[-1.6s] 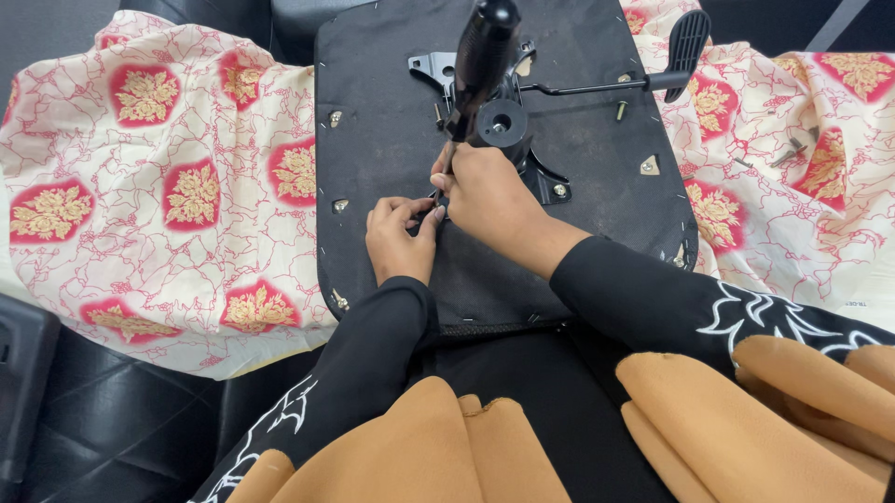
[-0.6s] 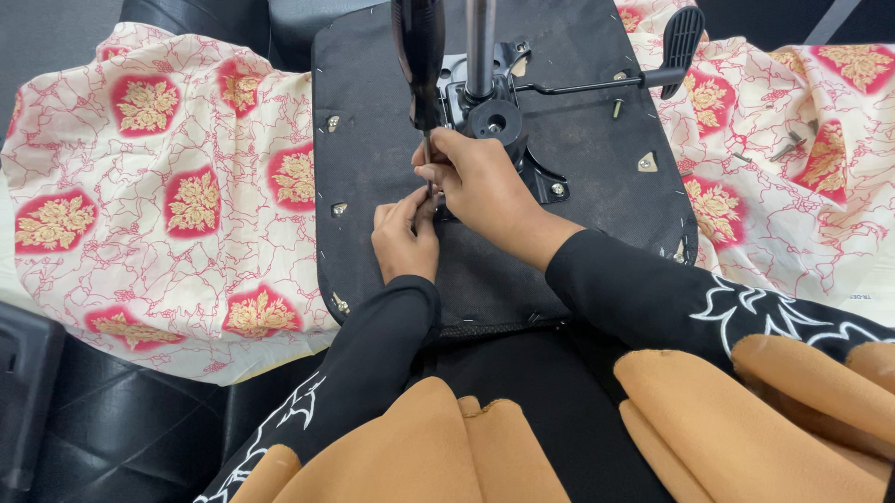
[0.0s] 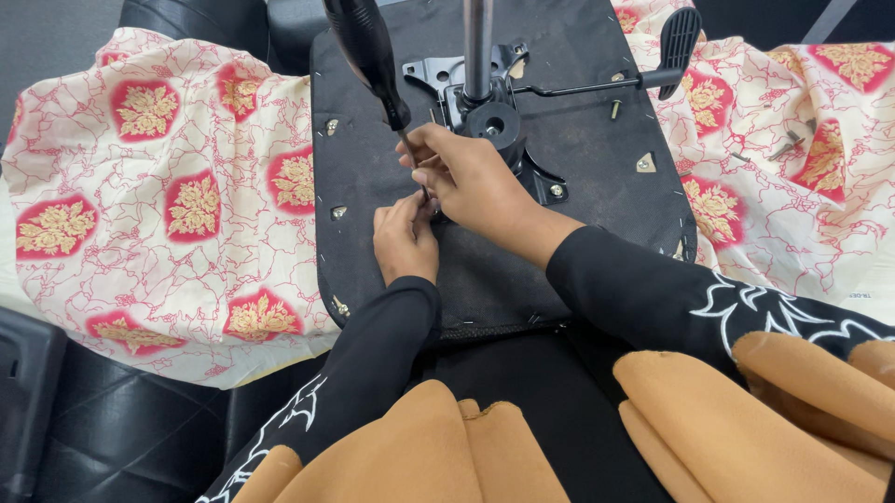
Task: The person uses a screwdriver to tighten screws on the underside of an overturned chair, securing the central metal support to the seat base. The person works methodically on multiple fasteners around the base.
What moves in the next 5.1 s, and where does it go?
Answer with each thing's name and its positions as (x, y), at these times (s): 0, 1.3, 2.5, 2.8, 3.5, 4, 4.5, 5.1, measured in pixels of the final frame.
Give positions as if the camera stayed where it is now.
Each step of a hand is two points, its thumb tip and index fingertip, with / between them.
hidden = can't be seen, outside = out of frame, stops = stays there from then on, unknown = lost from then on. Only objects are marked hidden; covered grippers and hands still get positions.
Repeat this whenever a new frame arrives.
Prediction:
black-handled screwdriver: (382, 84) (405, 99) (405, 92) (401, 106) (399, 125) (396, 100) (383, 118) (398, 94)
right hand: (412, 167)/(402, 144) (408, 177)/(419, 172) (407, 179)/(405, 159) (414, 180)/(416, 177) (414, 182)/(408, 182) (402, 178)/(397, 158) (411, 174)/(416, 176) (404, 169)/(401, 149)

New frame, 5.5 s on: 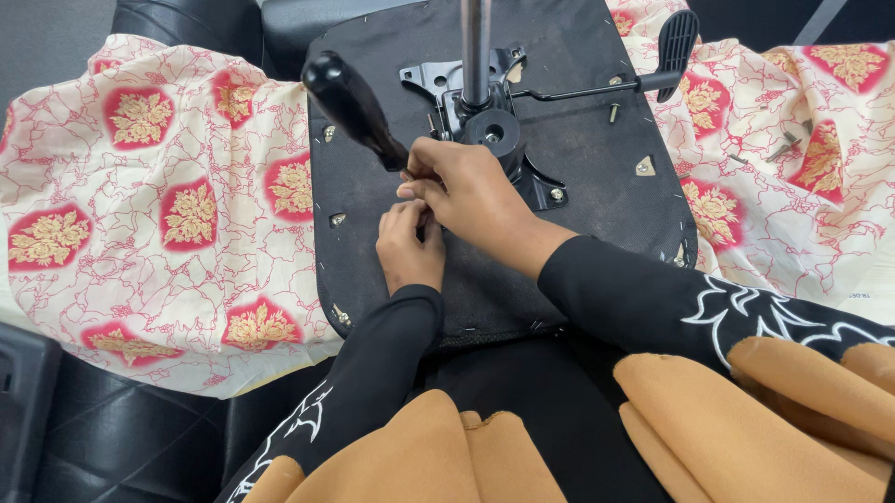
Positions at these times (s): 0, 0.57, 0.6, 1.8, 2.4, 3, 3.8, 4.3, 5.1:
black-handled screwdriver: (372, 130) (383, 122) (384, 119) (419, 94) (425, 101) (425, 107) (401, 115) (414, 106) (428, 109)
left hand: (433, 216)/(428, 206) (426, 208)/(423, 194) (426, 208)/(422, 193) (413, 212)/(406, 194) (413, 213)/(408, 197) (439, 213)/(430, 203) (426, 216)/(426, 203) (431, 213)/(428, 199) (441, 217)/(435, 203)
right hand: (401, 190)/(421, 178) (403, 177)/(407, 164) (405, 177)/(409, 166) (415, 166)/(418, 156) (415, 168)/(423, 150) (417, 169)/(424, 156) (410, 171)/(421, 158) (409, 183)/(423, 156) (408, 139)/(429, 84)

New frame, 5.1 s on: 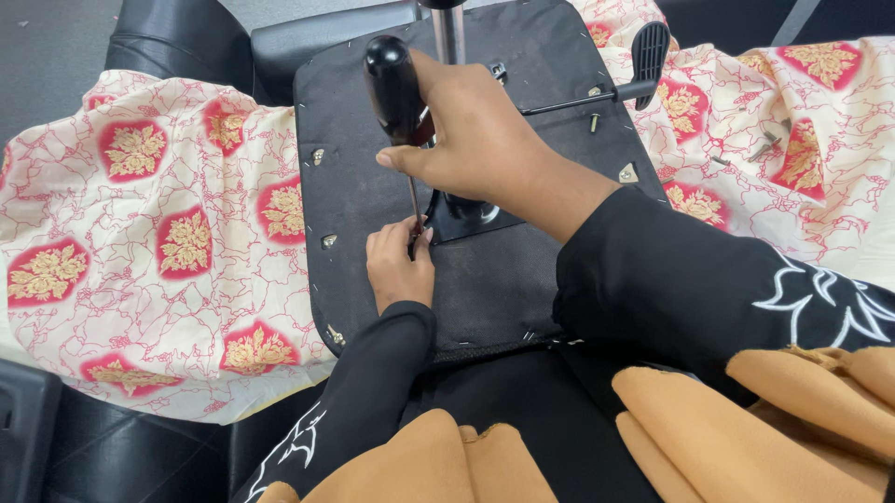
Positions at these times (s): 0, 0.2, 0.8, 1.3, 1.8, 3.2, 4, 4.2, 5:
black-handled screwdriver: (403, 129) (404, 126) (383, 131) (360, 152) (382, 137) (390, 129) (381, 134) stops
left hand: (426, 231)/(419, 218) (426, 218)/(417, 209) (425, 218)/(418, 218) (419, 209)/(414, 192) (409, 196)/(410, 192) (408, 204)/(409, 182) (440, 168)/(396, 144) (431, 157)/(400, 139) (403, 139)/(411, 132)
right hand: (385, 157)/(402, 105) (378, 158)/(409, 98) (364, 168)/(376, 105) (346, 183)/(376, 136) (365, 171)/(369, 121) (385, 161)/(358, 81) (357, 161)/(372, 68) (360, 157)/(380, 70) (364, 172)/(333, 91)

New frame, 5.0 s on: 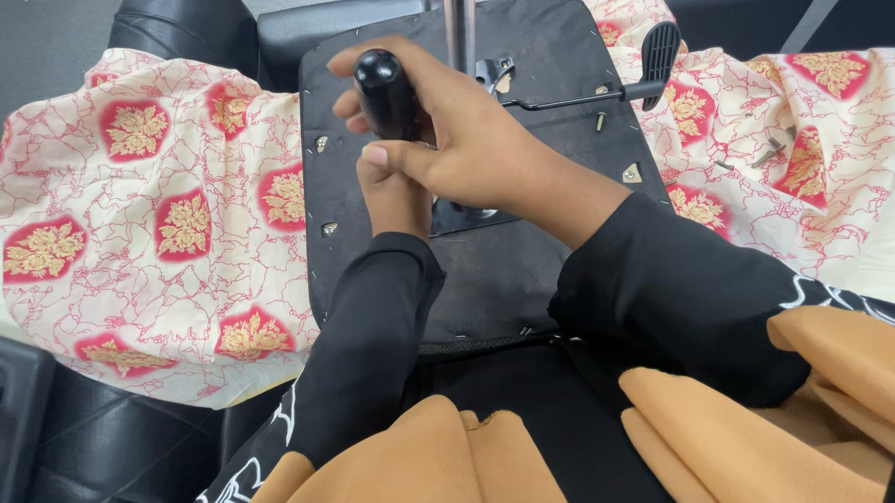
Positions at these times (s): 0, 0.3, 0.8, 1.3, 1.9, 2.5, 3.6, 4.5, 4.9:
black-handled screwdriver: (392, 120) (387, 125) (393, 124) (415, 131) (429, 118) (425, 132) (374, 140) (372, 162) (381, 160)
left hand: (415, 128)/(423, 122) (409, 115)/(423, 111) (428, 134)/(409, 123) (438, 130)/(434, 122) (452, 130)/(442, 108) (442, 219)/(417, 203) (410, 211)/(401, 192) (429, 214)/(414, 186) (430, 214)/(415, 188)
right hand: (379, 158)/(351, 74) (359, 162)/(364, 79) (358, 161)/(377, 81) (390, 170)/(381, 137) (403, 146)/(400, 91) (404, 172)/(404, 144) (381, 191)/(379, 142) (383, 200)/(400, 175) (386, 197)/(399, 174)

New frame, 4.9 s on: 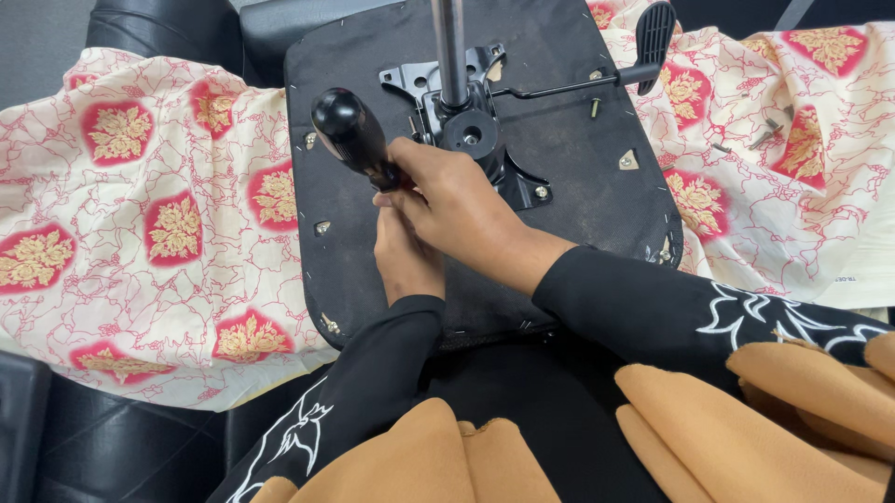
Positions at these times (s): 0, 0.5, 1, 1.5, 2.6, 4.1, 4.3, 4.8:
black-handled screwdriver: (369, 158) (369, 156) (371, 158) (357, 155) (399, 124) (397, 150) (392, 150) (393, 144)
left hand: (423, 210)/(407, 184) (420, 211)/(403, 186) (423, 212)/(405, 186) (420, 208)/(405, 188) (379, 216)/(378, 201) (409, 220)/(408, 204) (407, 220)/(410, 205) (408, 217)/(416, 204)
right hand: (377, 196)/(389, 172) (377, 198)/(394, 173) (377, 198)/(395, 174) (387, 195)/(390, 186) (407, 175)/(404, 170) (408, 197)/(405, 184) (401, 198)/(400, 182) (405, 192)/(408, 167)

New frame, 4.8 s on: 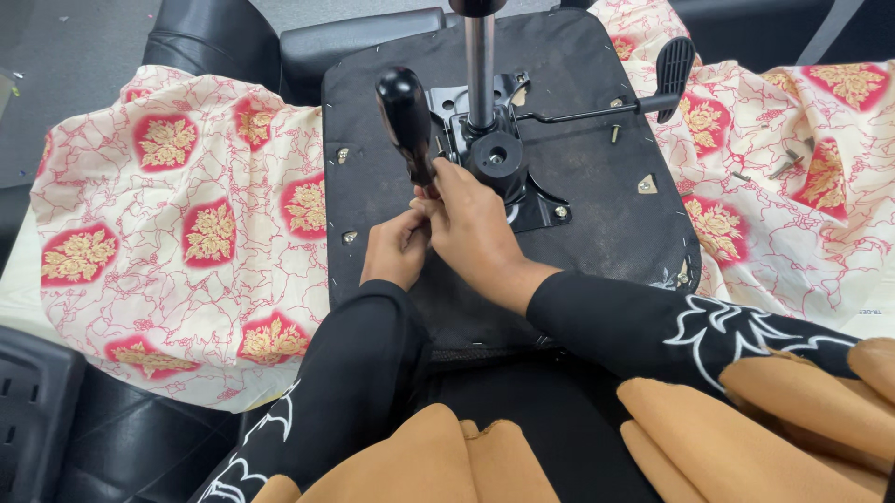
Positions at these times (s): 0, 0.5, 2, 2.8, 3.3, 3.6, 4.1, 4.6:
black-handled screwdriver: (415, 151) (430, 142) (411, 146) (394, 150) (403, 150) (415, 146) (412, 136) (406, 114)
left hand: (426, 223)/(434, 211) (438, 225)/(447, 222) (422, 206)/(423, 179) (414, 213)/(407, 183) (417, 208)/(407, 180) (436, 211)/(428, 193) (473, 101)/(389, 66) (451, 48)/(426, 90)
right hand: (424, 197)/(429, 173) (394, 172)/(392, 108) (404, 189)/(390, 138) (395, 188)/(379, 149) (413, 198)/(392, 166) (424, 187)/(405, 170) (414, 190)/(416, 173) (422, 198)/(428, 180)

